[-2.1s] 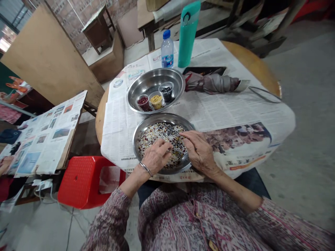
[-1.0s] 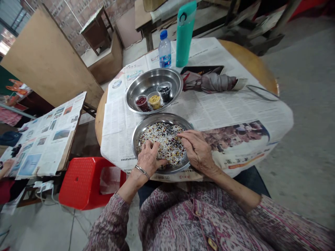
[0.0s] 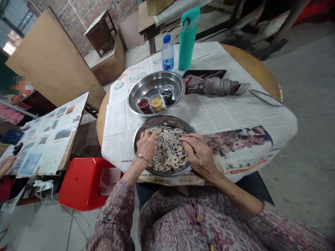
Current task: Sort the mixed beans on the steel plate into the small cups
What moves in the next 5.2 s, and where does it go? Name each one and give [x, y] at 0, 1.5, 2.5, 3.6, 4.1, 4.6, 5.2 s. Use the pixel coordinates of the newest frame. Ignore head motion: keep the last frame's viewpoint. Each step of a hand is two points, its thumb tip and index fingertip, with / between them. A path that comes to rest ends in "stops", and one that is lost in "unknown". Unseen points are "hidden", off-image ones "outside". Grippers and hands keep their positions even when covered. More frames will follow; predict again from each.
mixed beans: [167, 148] [163, 148] [164, 144] [161, 153] [162, 149] [162, 149] [161, 143]
left hand: [153, 139]/[158, 136] [150, 157]/[153, 159] [145, 157]/[150, 155] [150, 157]/[153, 156] [150, 157]/[153, 159] [150, 157]/[153, 159] [147, 156]/[151, 157]
right hand: [184, 144]/[177, 140] [169, 167]/[172, 172] [159, 163]/[158, 166] [155, 136]/[151, 137] [143, 104]/[144, 104] [141, 104]/[143, 105] [155, 154]/[155, 157]

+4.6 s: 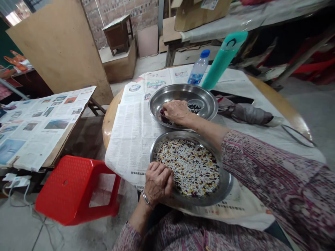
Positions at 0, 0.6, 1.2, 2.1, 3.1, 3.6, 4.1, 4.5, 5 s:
mixed beans: [187, 167] [185, 159] [186, 173] [189, 162] [187, 162] [184, 168] [187, 162] stops
right hand: [165, 111]/[164, 111] [176, 171]/[174, 174] [169, 150]/[167, 148] [173, 176]/[170, 176] [186, 178]/[181, 181] [182, 158]/[179, 157] [180, 172]/[177, 175] [186, 169]/[182, 172] [175, 166]/[171, 166]

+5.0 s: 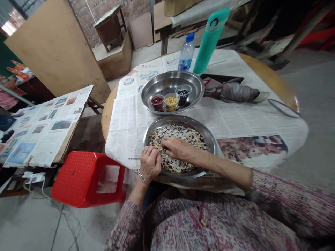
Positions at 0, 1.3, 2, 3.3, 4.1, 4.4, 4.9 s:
mixed beans: [178, 144] [178, 144] [177, 153] [174, 149] [175, 148] [175, 149] [178, 143]
left hand: [160, 153]/[162, 155] [157, 152]/[159, 149] [157, 152]/[160, 149] stops
right hand: [167, 150]/[164, 150] [172, 157]/[166, 157] [157, 136]/[155, 134] [176, 141]/[176, 140] [176, 146]/[170, 146] [171, 141]/[168, 136] [168, 160]/[167, 161]

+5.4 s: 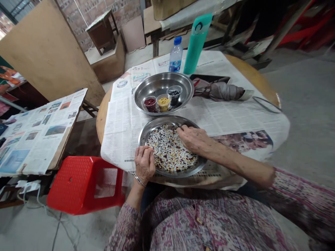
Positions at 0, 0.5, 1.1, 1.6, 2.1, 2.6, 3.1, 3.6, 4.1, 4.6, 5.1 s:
right hand: [183, 136]/[179, 134] [171, 135]/[169, 138] [178, 140]/[180, 143] [175, 153]/[171, 149] [165, 150]/[159, 150] [166, 157]/[164, 146] [179, 150]/[173, 151] [182, 165]/[173, 163] [180, 172]/[175, 175] [178, 159]/[160, 151] [169, 170]/[160, 171]

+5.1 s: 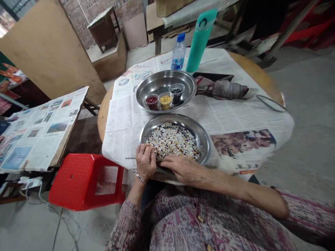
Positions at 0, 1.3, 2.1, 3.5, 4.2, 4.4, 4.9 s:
mixed beans: [172, 143] [170, 145] [172, 135] [175, 142] [174, 145] [173, 141] [173, 138]
left hand: [152, 150]/[157, 151] [158, 152]/[159, 148] [178, 149]/[185, 141] [169, 146]/[174, 143] [175, 138]/[177, 136] [179, 150]/[179, 146] [176, 150]/[184, 149]
right hand: [170, 168]/[161, 169] [186, 144]/[181, 144] [193, 145]/[182, 137] [195, 143]/[188, 139] stops

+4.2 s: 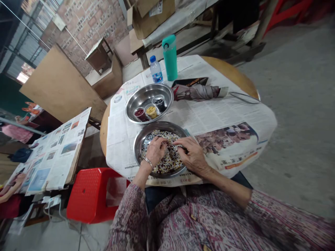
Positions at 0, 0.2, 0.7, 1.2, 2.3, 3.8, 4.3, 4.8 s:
mixed beans: [164, 151] [162, 148] [162, 145] [163, 150] [163, 150] [166, 151] [159, 146] [165, 149]
left hand: [165, 144]/[167, 142] [168, 155]/[169, 151] [167, 155]/[174, 154] [160, 157]/[158, 149] [169, 153]/[173, 145] [160, 147]/[162, 143] [180, 162]/[182, 155] [160, 153]/[163, 151]

